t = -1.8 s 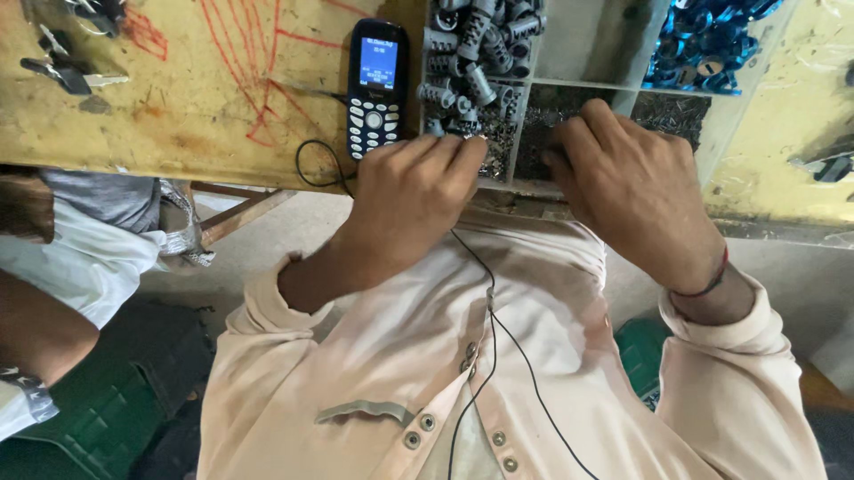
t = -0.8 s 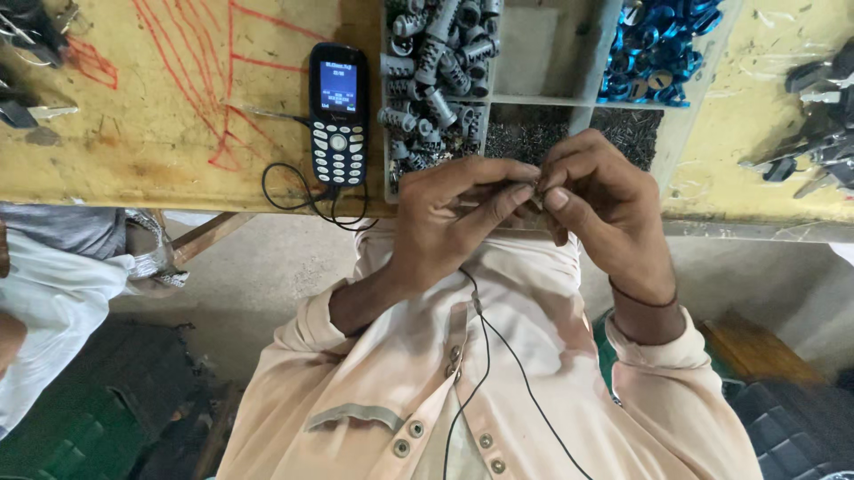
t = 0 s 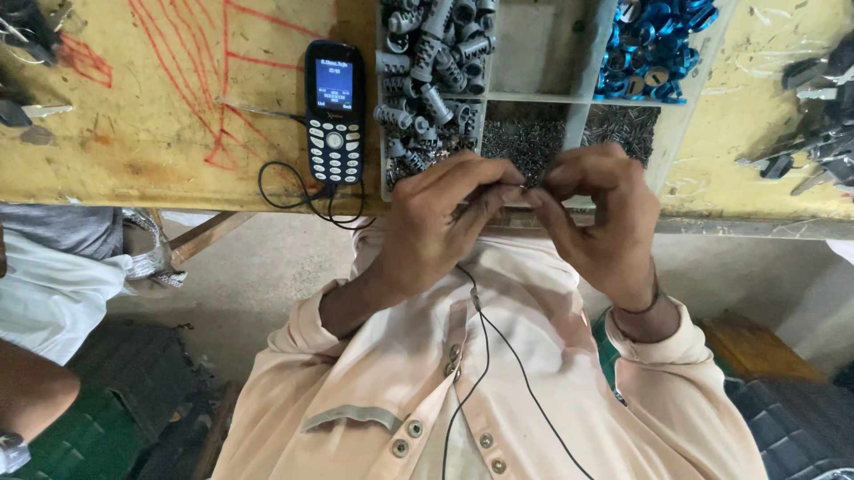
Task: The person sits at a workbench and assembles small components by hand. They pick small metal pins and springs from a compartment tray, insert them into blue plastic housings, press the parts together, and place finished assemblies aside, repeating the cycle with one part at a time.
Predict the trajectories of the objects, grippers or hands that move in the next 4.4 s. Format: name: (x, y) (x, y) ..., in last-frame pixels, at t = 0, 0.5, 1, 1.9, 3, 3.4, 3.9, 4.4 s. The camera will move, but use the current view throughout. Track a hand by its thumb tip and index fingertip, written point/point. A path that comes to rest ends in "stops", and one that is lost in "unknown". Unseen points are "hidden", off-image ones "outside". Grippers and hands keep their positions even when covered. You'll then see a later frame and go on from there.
tiny metal lock piece: (522, 188) (528, 198) (518, 187) (531, 204) (530, 208) (532, 212) (531, 212) (531, 221)
left hand: (509, 195)/(513, 176) (516, 198)/(520, 187) (513, 190)/(515, 177) (523, 211)/(525, 200) (520, 214)/(523, 204) (518, 222)/(521, 204) (515, 215)/(524, 207) (515, 223)/(526, 214)
right hand: (531, 192)/(562, 163) (541, 191)/(559, 143) (594, 170)/(609, 155) (570, 208)/(582, 200) (537, 219)/(557, 209) (540, 210)/(559, 200) (537, 223)/(550, 212) (541, 226)/(556, 218)

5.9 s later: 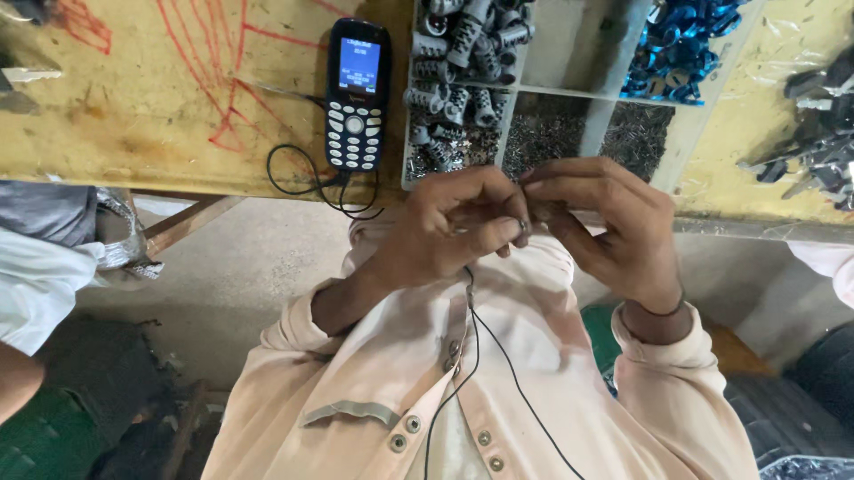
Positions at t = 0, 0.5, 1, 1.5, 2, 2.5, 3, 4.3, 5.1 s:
grey lock cylinder: hidden (550, 215) (529, 216) (537, 213) (539, 212) (539, 201) (540, 190) (526, 192) (524, 186)
blue lock cap: hidden hidden hidden hidden hidden hidden (569, 193) (541, 197) (537, 187)
left hand: (515, 231)/(521, 225) (519, 226)/(516, 220) (516, 223)/(502, 222) (518, 219)/(505, 217) (540, 225)/(542, 196) (523, 221)/(528, 210) (518, 216)/(533, 199) (535, 202)/(551, 176) (531, 196)/(545, 172)
right hand: (539, 203)/(548, 161) (549, 212)/(543, 191) (561, 224)/(539, 198) (552, 214)/(546, 193) (533, 224)/(552, 192) (680, 60)/(690, 43) (577, 214)/(578, 180) unknown

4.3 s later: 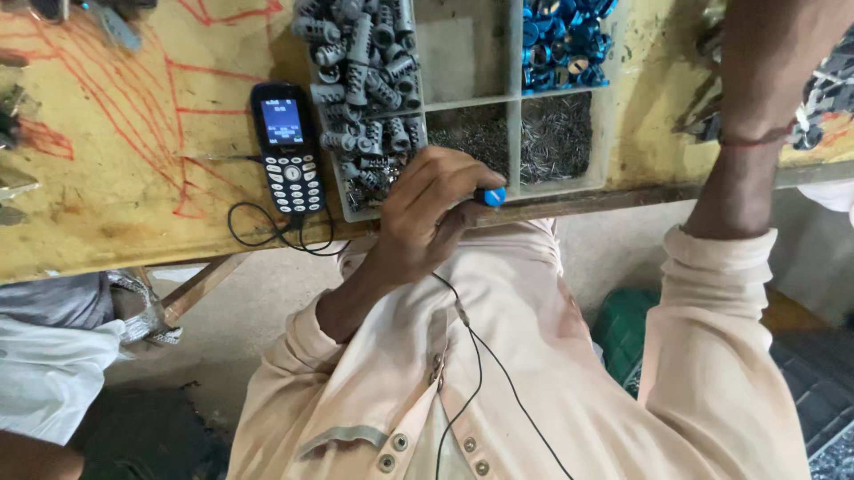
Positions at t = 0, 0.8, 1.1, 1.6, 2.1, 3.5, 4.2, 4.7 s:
blue lock cap: (494, 197) (488, 189) (494, 197) (510, 200) (526, 221) hidden hidden hidden
black-headed keys: hidden hidden (770, 79) (592, 180) (560, 219) hidden hidden hidden
left hand: (492, 203)/(495, 177) (486, 199)/(488, 175) (486, 207)/(492, 180) (486, 207)/(504, 173) (510, 241)/(528, 204) (422, 193)/(409, 178) (413, 188)/(408, 175) (461, 184)/(466, 168)

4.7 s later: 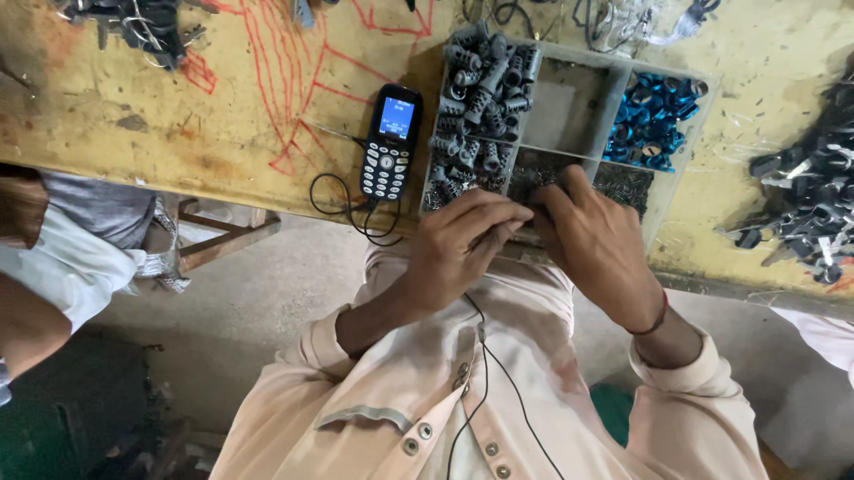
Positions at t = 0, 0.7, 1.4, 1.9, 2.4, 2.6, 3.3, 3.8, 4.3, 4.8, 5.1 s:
grey lock cylinder: hidden hidden hidden hidden hidden hidden hidden hidden hidden (538, 223) (541, 256)
tiny metal lock piece: hidden (539, 240) (525, 253) (531, 254) (532, 244) (533, 252) (538, 272) (539, 273) (530, 286) (521, 265) hidden
left hand: (511, 224)/(522, 210) (528, 242)/(542, 227) (513, 252)/(522, 243) (521, 256)/(526, 248) (525, 247)/(527, 244) (525, 253)/(527, 246) (529, 270)/(532, 260) (531, 271)/(534, 258) (517, 292)/(524, 285) (508, 267)/(516, 261) (520, 264)/(515, 263)
right hand: (533, 215)/(538, 203) (546, 241)/(535, 242) (534, 251)/(553, 218) (542, 257)/(549, 235) (595, 228)/(607, 220) (611, 223)/(614, 222) (545, 281)/(552, 274) (545, 281)/(554, 273) (536, 293)/(550, 269) (540, 223)/(551, 204) (536, 262)/(549, 240)

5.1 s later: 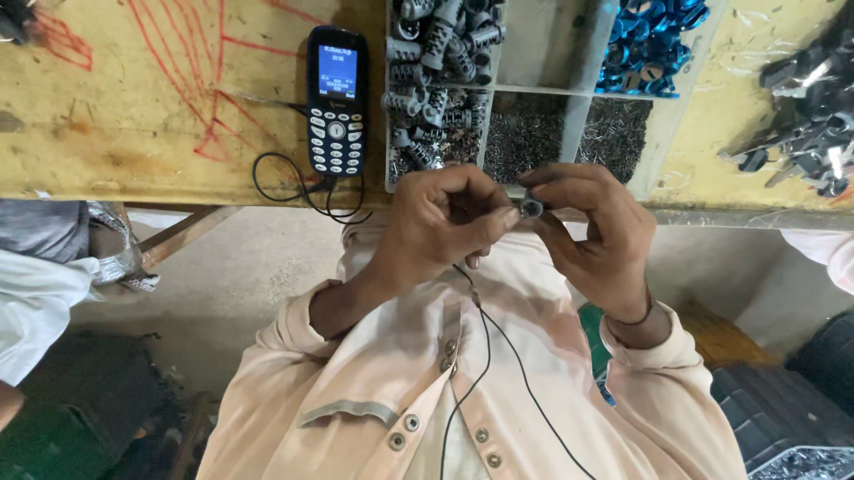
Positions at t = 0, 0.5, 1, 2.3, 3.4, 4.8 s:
grey lock cylinder: (530, 207) (515, 209) (521, 196) hidden (490, 211) (495, 200)
left hand: (508, 218)/(502, 217) (506, 219)/(498, 214) (511, 213)/(508, 200) (504, 227)/(513, 208) (504, 221)/(507, 191) (506, 213)/(513, 184)
right hand: (525, 213)/(538, 188) (535, 205)/(528, 195) (549, 217)/(532, 198) (537, 213)/(540, 185) (758, 127)/(765, 111) (751, 91)/(746, 69)

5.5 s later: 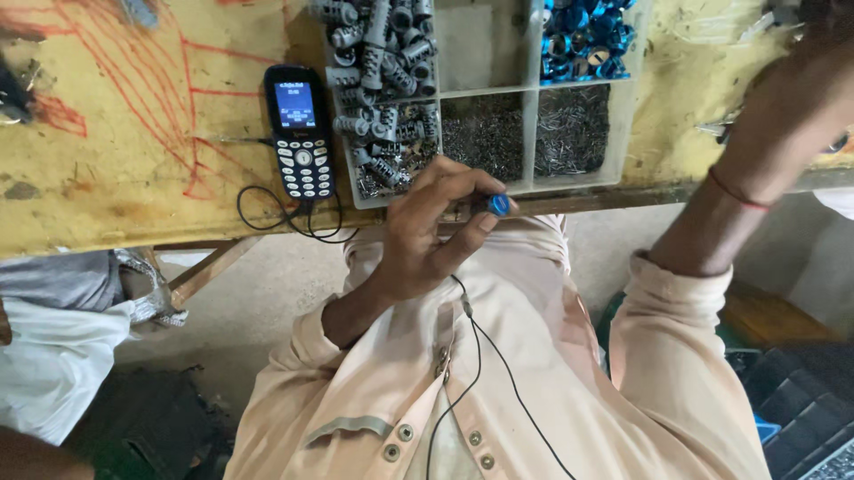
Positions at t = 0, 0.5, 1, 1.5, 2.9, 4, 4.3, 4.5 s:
grey lock cylinder: (482, 204) (481, 210) (579, 148) (717, 60) stops
blue lock cap: (499, 204) (497, 209) (585, 153) (706, 74) stops
black-headed keys: hidden (538, 209) (732, 116) (689, 103) stops
tiny metal lock piece: hidden hidden hidden hidden hidden (501, 202) (495, 229) (485, 226)
left hand: (492, 216)/(496, 187) (485, 214)/(490, 188) (496, 223)/(476, 163) (408, 179)/(410, 175) (471, 189)/(479, 174) (485, 205)/(495, 185) (483, 231)/(483, 215) (478, 230)/(477, 219)

